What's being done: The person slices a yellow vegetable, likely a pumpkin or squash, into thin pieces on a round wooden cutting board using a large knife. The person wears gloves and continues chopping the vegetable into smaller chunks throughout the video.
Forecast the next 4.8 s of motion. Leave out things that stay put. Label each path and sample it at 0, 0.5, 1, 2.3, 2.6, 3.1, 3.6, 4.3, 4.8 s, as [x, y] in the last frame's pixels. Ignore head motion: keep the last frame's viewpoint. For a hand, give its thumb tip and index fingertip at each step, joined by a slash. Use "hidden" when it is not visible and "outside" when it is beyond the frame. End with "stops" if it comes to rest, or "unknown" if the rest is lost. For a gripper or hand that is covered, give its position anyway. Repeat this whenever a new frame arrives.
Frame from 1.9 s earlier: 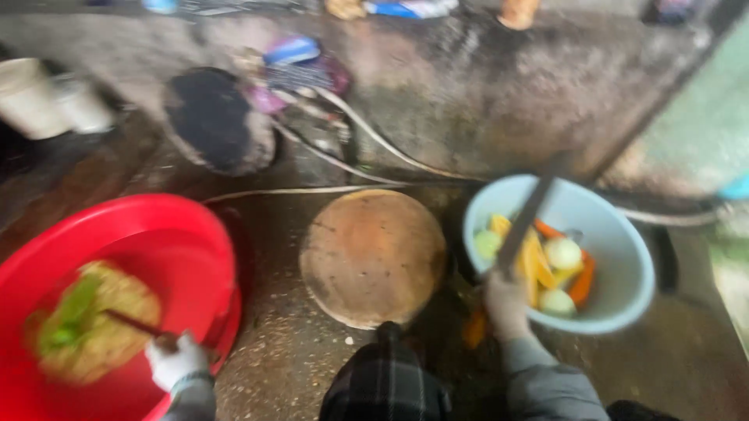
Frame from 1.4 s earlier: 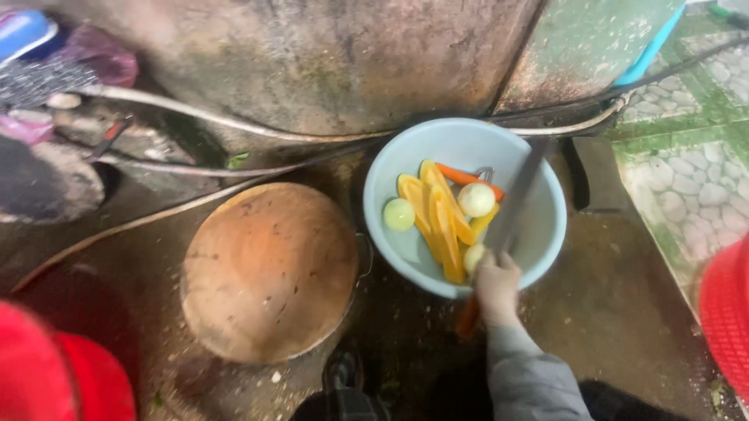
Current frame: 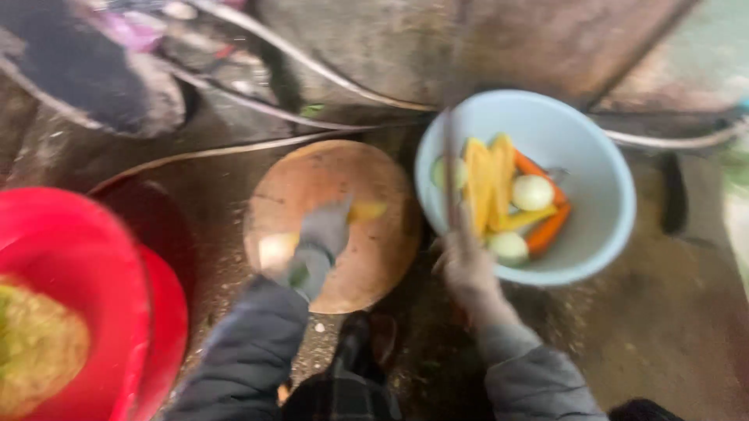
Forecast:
large cleaver with wooden handle: [452, 187] [338, 232] [325, 252] [320, 250] [311, 236] [307, 231] [302, 230] [311, 242] [313, 223]
long yellow squash piece: [328, 228] [298, 288] [286, 280] [285, 283] stops
left hand: [352, 224]/[353, 196] [327, 277]/[331, 258] [326, 261]/[326, 250] [325, 266]/[322, 250] [323, 266]/[319, 254] stops
right hand: [448, 235]/[446, 223] [375, 290]/[363, 271] [371, 299]/[363, 271] [361, 302]/[357, 281] [349, 284]/[346, 275] [345, 280]/[341, 270] [341, 278]/[338, 265] [351, 289]/[342, 280] [351, 278]/[351, 272]

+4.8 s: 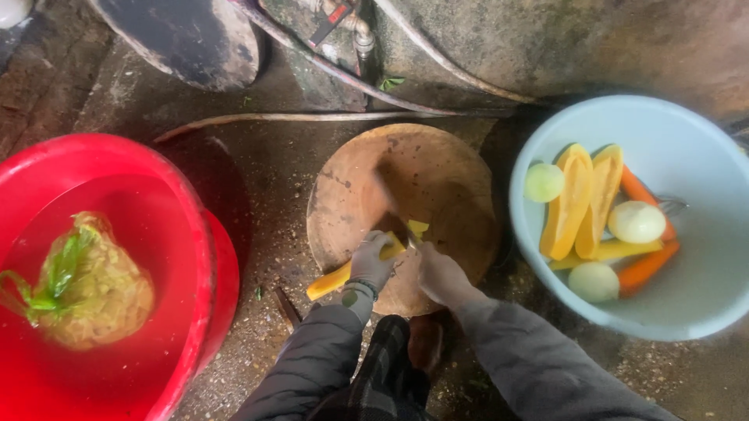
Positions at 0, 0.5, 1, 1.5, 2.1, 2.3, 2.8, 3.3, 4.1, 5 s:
large cleaver with wooden handle: [397, 210] [396, 242] [402, 250] [395, 239] [398, 238] [391, 243] [430, 214] [399, 248] [390, 245] [382, 227]
long yellow squash piece: [355, 268] [354, 270] [353, 270] [352, 269] [353, 269] [351, 269] [382, 247] [355, 267] [351, 269] [352, 273]
left hand: [395, 261]/[392, 246] [398, 258]/[391, 244] [395, 253]/[393, 238] [396, 261]/[387, 241] [396, 258]/[387, 240] [394, 255]/[388, 241] [416, 220]/[402, 229] [382, 263]/[379, 247] [384, 261]/[384, 248] [383, 261]/[387, 248]
right hand: [429, 276]/[429, 269] [435, 306]/[428, 287] [433, 309]/[429, 287] [429, 285]/[438, 291] [432, 299]/[423, 277] [428, 311]/[424, 293] [443, 259]/[439, 248] [429, 302]/[426, 260] [419, 297]/[417, 273] [410, 285]/[408, 274]

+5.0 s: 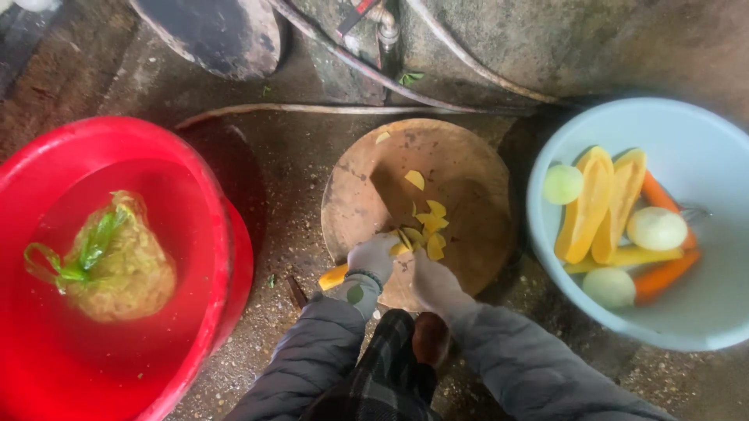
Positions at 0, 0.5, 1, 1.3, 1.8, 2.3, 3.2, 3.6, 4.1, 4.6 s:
large cleaver with wooden handle: [394, 220] [393, 223] [396, 235] [392, 228] [394, 222] [388, 219] [398, 242] [390, 219] [387, 216] [383, 214]
right hand: [421, 280]/[419, 268] [417, 288]/[415, 274] [424, 304]/[425, 284] [436, 299]/[423, 288] [435, 291]/[425, 289] [421, 283]/[418, 269] [433, 314]/[431, 287] [422, 295]/[421, 277] [417, 279]/[415, 272] [412, 275]/[411, 268]

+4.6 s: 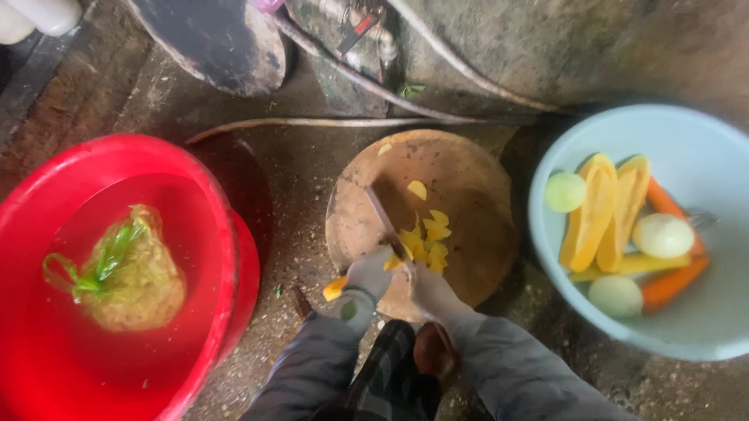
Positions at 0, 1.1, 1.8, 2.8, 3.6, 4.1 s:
large cleaver with wooden handle: [387, 226] [416, 246] [399, 219] [404, 233] [401, 234] [394, 226]
long yellow squash piece: [360, 275] [379, 266] stops
left hand: [394, 271]/[391, 258] [402, 260]/[409, 246] [404, 261]/[406, 247] [406, 261]/[405, 249] [404, 262]/[400, 250] [403, 265]/[398, 251]
right hand: [417, 286]/[416, 279] [449, 304]/[441, 268] [442, 286]/[436, 276] [447, 291]/[453, 297] [445, 295]/[442, 285] [441, 287]/[447, 281]

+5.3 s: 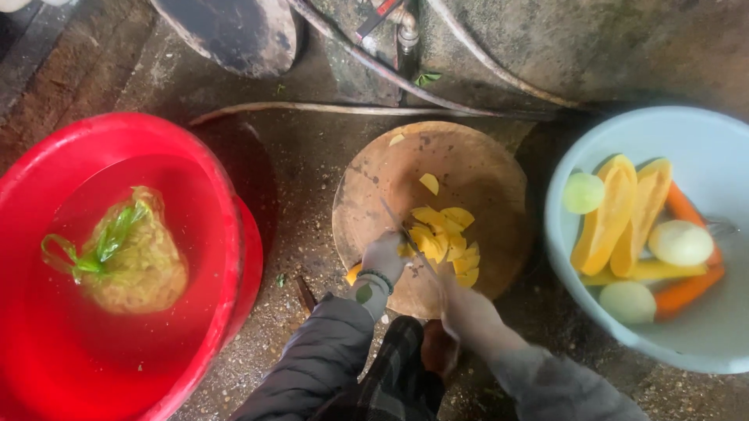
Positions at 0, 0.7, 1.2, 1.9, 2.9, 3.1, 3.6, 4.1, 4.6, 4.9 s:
large cleaver with wooden handle: [410, 240] [403, 237] [402, 239] [409, 252] [396, 240] [394, 234] [398, 241] [400, 247] [400, 251] [381, 223]
left hand: [406, 258]/[401, 245] [406, 258]/[398, 242] [404, 260]/[397, 246] [389, 262]/[394, 249] stops
right hand: [443, 308]/[440, 288] [438, 304]/[437, 285] [450, 300]/[442, 292] [440, 315]/[440, 297] [438, 291]/[438, 291] [423, 288]/[419, 277] [442, 313]/[442, 306] [435, 308]/[433, 300] [444, 316]/[443, 303] [413, 282]/[417, 273]

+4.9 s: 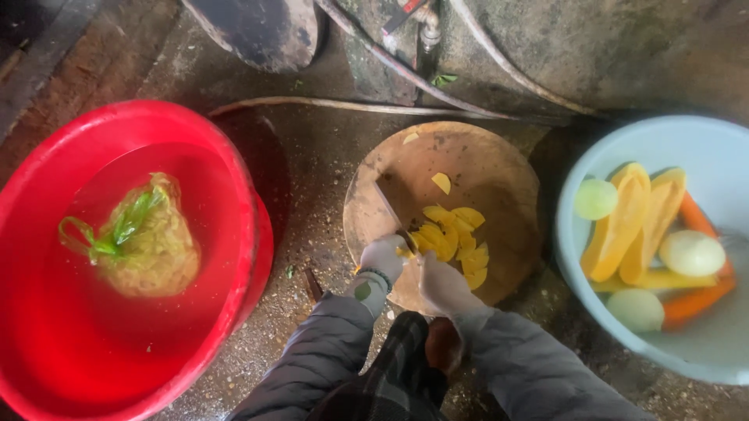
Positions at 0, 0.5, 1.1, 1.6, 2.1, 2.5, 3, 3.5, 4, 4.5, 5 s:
large cleaver with wooden handle: [396, 219] [396, 222] [395, 219] [391, 218] [430, 213] [428, 236] [432, 237] [414, 218] [426, 243] stops
long yellow squash piece: [382, 260] [382, 261] [386, 257] [387, 258] [408, 254] [396, 254] [417, 247] stops
left hand: [403, 258]/[403, 249] [403, 256]/[404, 251] [402, 261]/[398, 254] [403, 259]/[401, 251] [410, 262]/[413, 245] [399, 265]/[398, 248] [421, 259]/[422, 252] [417, 258]/[422, 249] [421, 258]/[423, 250] [413, 261]/[420, 248] [421, 259]/[422, 251]
right hand: [425, 279]/[428, 270] [427, 284]/[425, 271] [417, 267]/[423, 271] [419, 273]/[425, 262] [448, 252]/[446, 237] [454, 286]/[459, 268] [463, 289]/[457, 260] [453, 282]/[450, 278] [468, 291]/[464, 293] [467, 302]/[463, 270] [473, 296]/[475, 291]

